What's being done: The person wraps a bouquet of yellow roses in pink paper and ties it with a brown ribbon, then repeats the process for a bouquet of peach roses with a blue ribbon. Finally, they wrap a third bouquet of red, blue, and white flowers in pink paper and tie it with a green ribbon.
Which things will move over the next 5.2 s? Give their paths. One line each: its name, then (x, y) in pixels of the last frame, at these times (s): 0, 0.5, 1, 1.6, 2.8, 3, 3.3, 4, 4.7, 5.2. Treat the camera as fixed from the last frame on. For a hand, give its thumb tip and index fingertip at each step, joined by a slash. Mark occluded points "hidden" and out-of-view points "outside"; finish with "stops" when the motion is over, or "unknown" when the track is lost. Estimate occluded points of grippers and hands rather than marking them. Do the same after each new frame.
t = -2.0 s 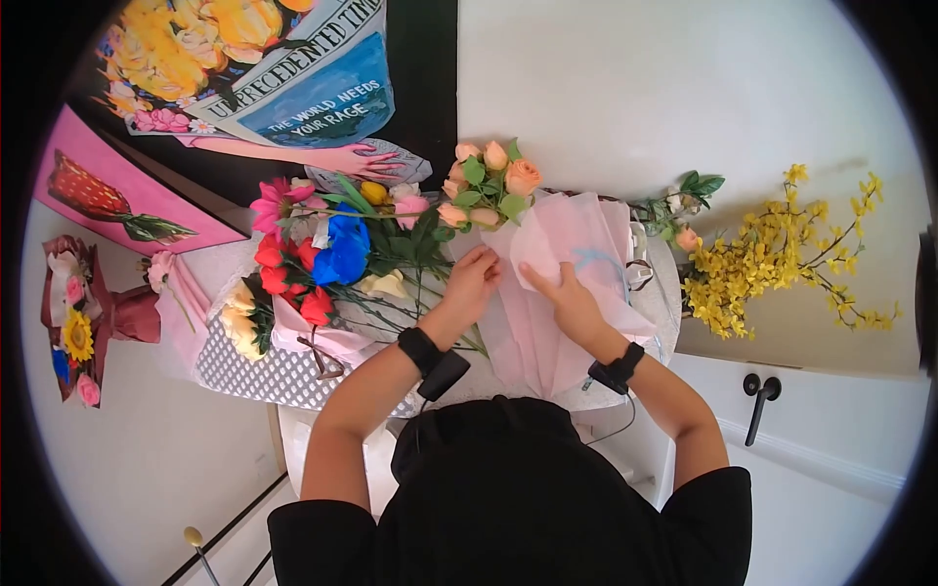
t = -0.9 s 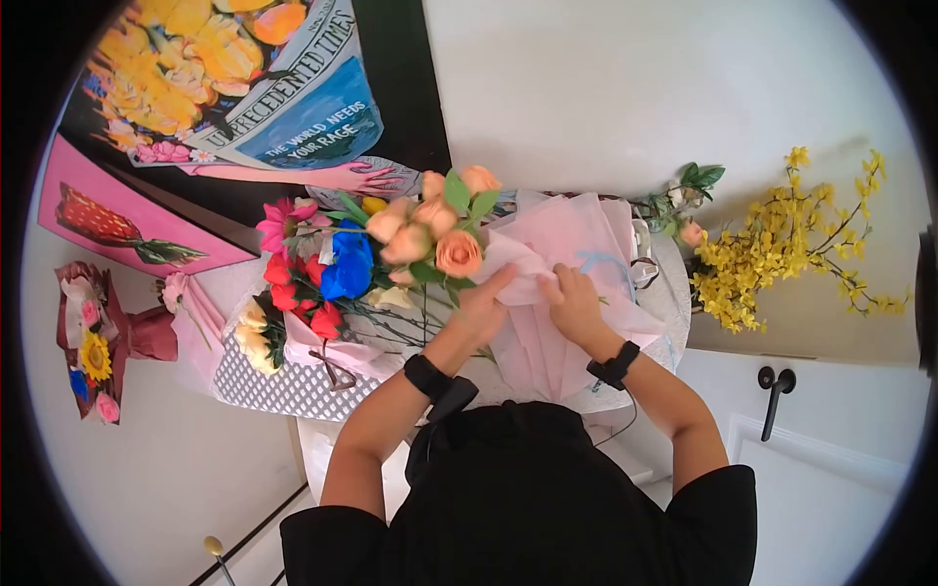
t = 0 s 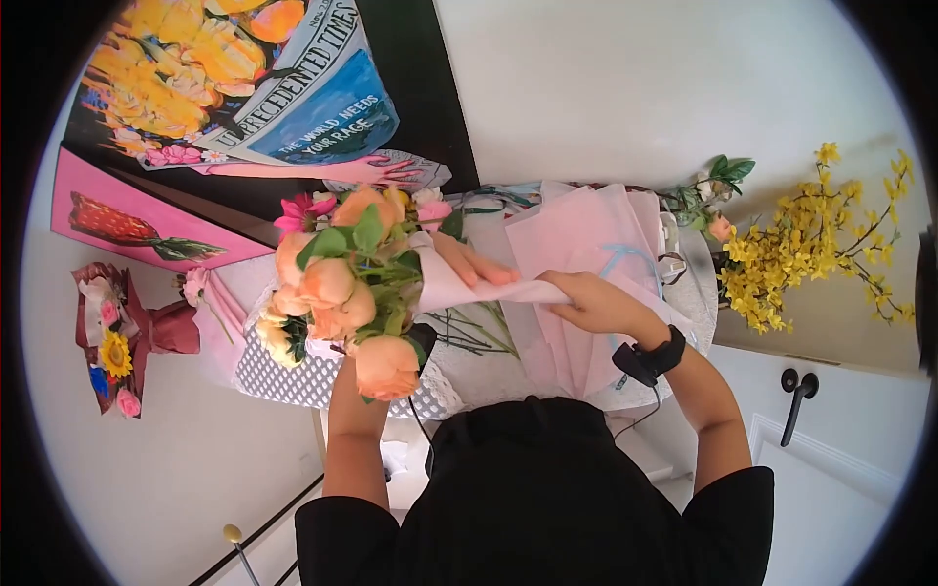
peach rose bouquet in pink paper: (410, 278) (435, 225) (400, 189) (435, 202) (409, 203) (430, 203) (441, 207) (472, 197) (547, 252) (537, 254)
light blue ribbon: (610, 264) (610, 264) (599, 298) (607, 293) (537, 233) (537, 229) (536, 236) hidden hidden hidden
left hand: (447, 269)/(463, 246) (476, 232)/(486, 211) (428, 207)/(435, 176) (458, 211)/(459, 193) (426, 218)/(440, 201) (441, 222)/(452, 204) (453, 220)/(461, 196) (487, 214)/(502, 197) (549, 278)/(559, 303) (526, 292)/(516, 283)
right hand: (551, 308)/(538, 285) (550, 284)/(566, 282) (623, 256)/(625, 241) (621, 255)/(618, 249) (572, 274)/(578, 266) (568, 255)/(573, 247) (554, 245)/(562, 237) (535, 271)/(536, 267) (547, 300)/(556, 304) (539, 296)/(552, 299)

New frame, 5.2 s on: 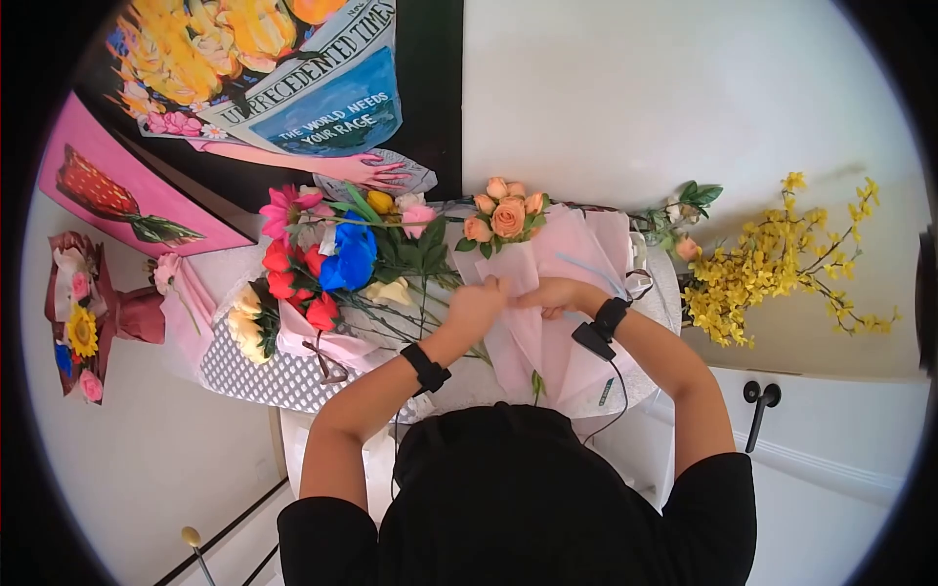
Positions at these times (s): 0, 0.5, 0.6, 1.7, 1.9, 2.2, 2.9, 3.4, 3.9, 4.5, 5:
light blue ribbon: hidden (546, 292) (546, 290) (515, 292) (512, 277) (510, 279) (514, 306) (508, 299) (506, 298) (507, 310) (514, 310)
left hand: (500, 300)/(491, 291) (509, 302)/(537, 281) (510, 302)/(537, 282) (513, 272)/(515, 290) (503, 258)/(516, 278) (501, 284)/(502, 299) (501, 316)/(505, 309) (494, 297)/(511, 287) (494, 293)/(501, 289) (500, 314)/(492, 308) (512, 320)/(495, 306)
right hand: (513, 303)/(525, 307) (548, 295)/(563, 295) (548, 293)/(556, 294) (512, 301)/(503, 305) (515, 286)/(509, 299) (514, 285)/(511, 300) (508, 293)/(508, 304) (520, 319)/(507, 308) (530, 320)/(509, 308) (539, 328)/(523, 311) (539, 325)/(532, 313)

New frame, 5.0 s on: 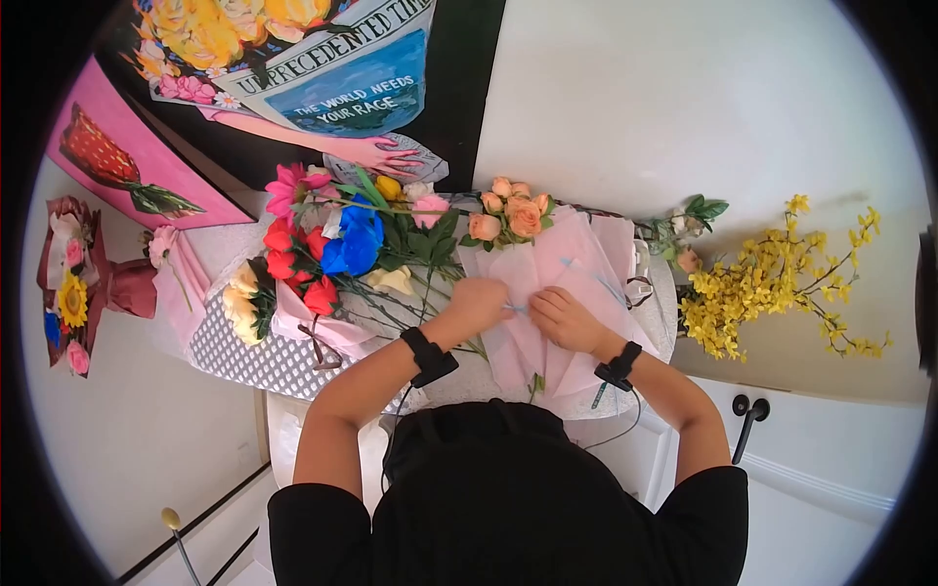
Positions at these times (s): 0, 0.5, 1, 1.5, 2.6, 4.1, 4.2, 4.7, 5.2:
light blue ribbon: (516, 308) (518, 304) (516, 307) (522, 286) (516, 295) (524, 294) (523, 294) (519, 303) (517, 307)
left hand: (513, 317)/(497, 302) (503, 317)/(493, 300) (505, 305)/(502, 297) (509, 297)/(516, 283) (514, 294)/(512, 293) (523, 292)/(526, 296) (521, 291)/(524, 296) (504, 290)/(504, 293) (499, 305)/(481, 304)
right hand: (540, 324)/(534, 311) (519, 316)/(514, 315) (512, 311)/(509, 305) (514, 301)/(517, 298) (522, 312)/(519, 304) (530, 303)/(532, 293) (529, 306)/(531, 294) (536, 313)/(537, 306) (528, 297)/(531, 293)

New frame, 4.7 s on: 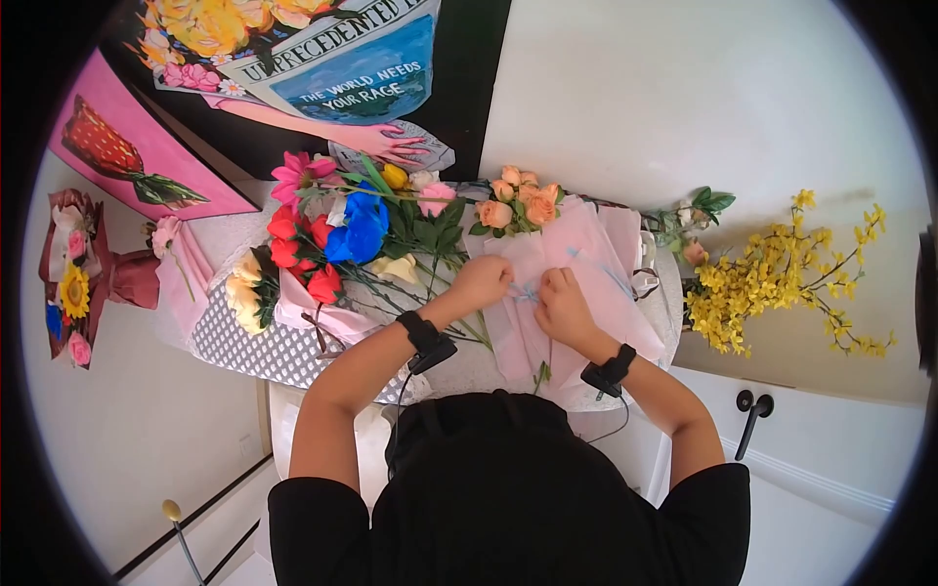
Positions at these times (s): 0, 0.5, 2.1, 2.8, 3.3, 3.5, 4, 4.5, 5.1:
peach rose bouquet in pink paper: (522, 251) (519, 253) (308, 218) (264, 287) (250, 296) stops
light blue ribbon: (525, 293) (523, 298) (416, 238) (324, 296) stops
bunch of red roses: (300, 249) (300, 249) (300, 249) (300, 249) (300, 249) (301, 248) (307, 249) (307, 237) (312, 188)
left hand: (510, 280)/(510, 283) (505, 295)/(486, 293) (297, 206)/(295, 195) (248, 256)/(187, 264) (297, 219)/(268, 220) (287, 214)/(275, 221) (281, 216)/(272, 225) (276, 190)/(293, 199) (288, 231)/(299, 218)
right hand: (542, 303)/(543, 295) (534, 287)/(537, 283) (453, 298)/(462, 316) (356, 311)/(349, 297) (353, 219)/(339, 201) (379, 203)/(380, 197) (343, 280)/(337, 249) (330, 272)/(328, 255) (326, 238)/(319, 224)

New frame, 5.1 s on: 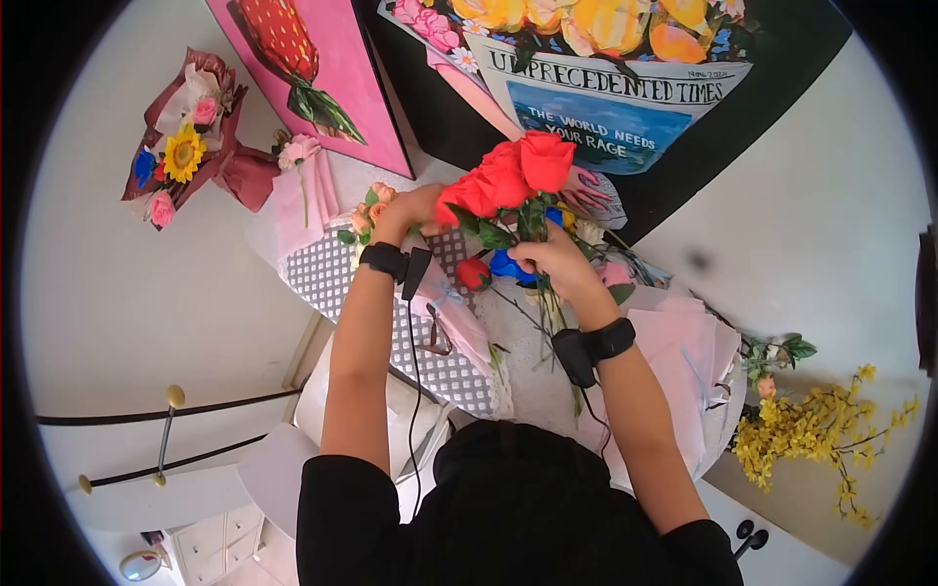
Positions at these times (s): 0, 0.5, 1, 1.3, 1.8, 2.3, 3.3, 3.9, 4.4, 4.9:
bunch of red roses: (513, 198) (621, 212) (762, 228) (807, 264) (841, 310) (767, 313) (668, 332) (660, 340) (636, 319) (640, 335)
pink wrapping paper sheet: (660, 369) (660, 369) (660, 369) (660, 369) (658, 392) (677, 395) (629, 400) (634, 417) (669, 404) (666, 396)
left hand: (446, 216)/(460, 209) (471, 281)/(472, 265) (615, 127)/(610, 123) (763, 259)/(798, 167) (650, 388)/(635, 378) (682, 300)/(691, 295) (619, 353)/(616, 340) (633, 371)/(626, 390) (658, 357)/(668, 372) (662, 386)/(673, 375)
right hand: (510, 250)/(505, 233) (543, 247)/(552, 235) (642, 233)/(649, 191) (730, 283)/(726, 266) (802, 334)/(809, 329) (724, 337)/(725, 336) (645, 358)/(647, 349) (633, 361)/(656, 333) (644, 361)/(637, 349) (631, 365)/(623, 353)

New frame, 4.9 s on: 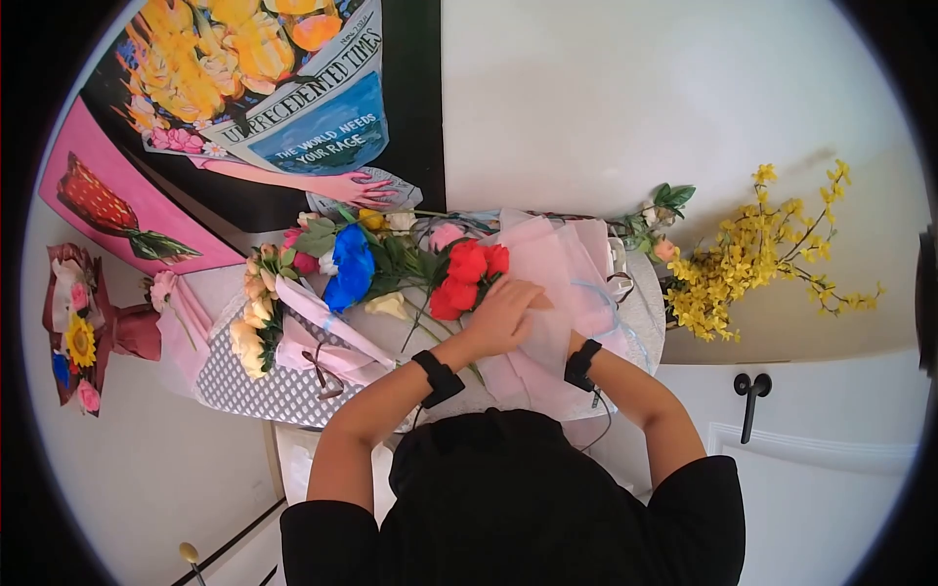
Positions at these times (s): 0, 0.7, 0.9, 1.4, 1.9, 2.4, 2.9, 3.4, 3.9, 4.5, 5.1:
bunch of red roses: (472, 281) (467, 280) (466, 282) (464, 287) (466, 277) (461, 276) (454, 270) (454, 258) (454, 262) (456, 268) (449, 267)
pink wrapping paper sheet: (545, 319) (546, 302) (547, 304) (549, 306) (551, 303) (545, 300) (521, 288) (508, 301) (510, 303) (527, 311) (526, 314)
left hand: (533, 313)/(540, 297) (528, 284)/(523, 279) (528, 281)/(522, 278) (519, 280)/(517, 275) (545, 294)/(537, 282) (527, 327)/(543, 304) (515, 290)/(509, 260) (475, 302)/(486, 293) (456, 309)/(463, 302) (524, 302)/(540, 286) (496, 310)/(526, 299)
right hand: (519, 309)/(505, 303) (542, 313)/(533, 302) (577, 305)/(566, 310) (565, 333)/(571, 335) (568, 338)/(573, 339) (558, 281)/(574, 266) (535, 306)/(538, 293) (533, 326)/(534, 312) (568, 324)/(571, 315) (569, 327)/(572, 319) (580, 339)/(574, 328)

